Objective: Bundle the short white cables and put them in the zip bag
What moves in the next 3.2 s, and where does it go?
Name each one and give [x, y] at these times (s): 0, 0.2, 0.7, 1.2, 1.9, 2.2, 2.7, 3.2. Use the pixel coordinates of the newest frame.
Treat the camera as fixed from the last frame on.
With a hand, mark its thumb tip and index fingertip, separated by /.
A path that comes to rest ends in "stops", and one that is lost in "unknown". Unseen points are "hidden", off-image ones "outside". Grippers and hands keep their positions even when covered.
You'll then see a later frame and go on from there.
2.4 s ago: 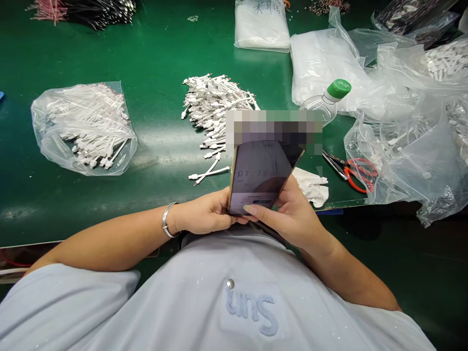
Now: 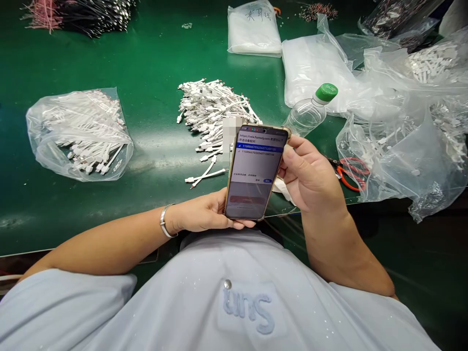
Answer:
smartphone in a gold-edged case: [254, 174] [256, 174] [251, 172] [260, 187] [389, 82] [337, 84] [327, 92] [327, 92]
left hand: [243, 228]/[256, 207] [245, 229]/[256, 208] [242, 228]/[256, 203] [241, 236]/[259, 218] [209, 180]/[206, 179] [205, 169]/[205, 173] [200, 166]/[213, 168] [199, 169]/[198, 172]
right hand: [283, 148]/[273, 138] [266, 175]/[270, 149] [265, 196]/[257, 173] [259, 231]/[252, 212] [359, 128]/[363, 114] [323, 117]/[327, 114] [331, 123]/[337, 123] [225, 177]/[228, 183]

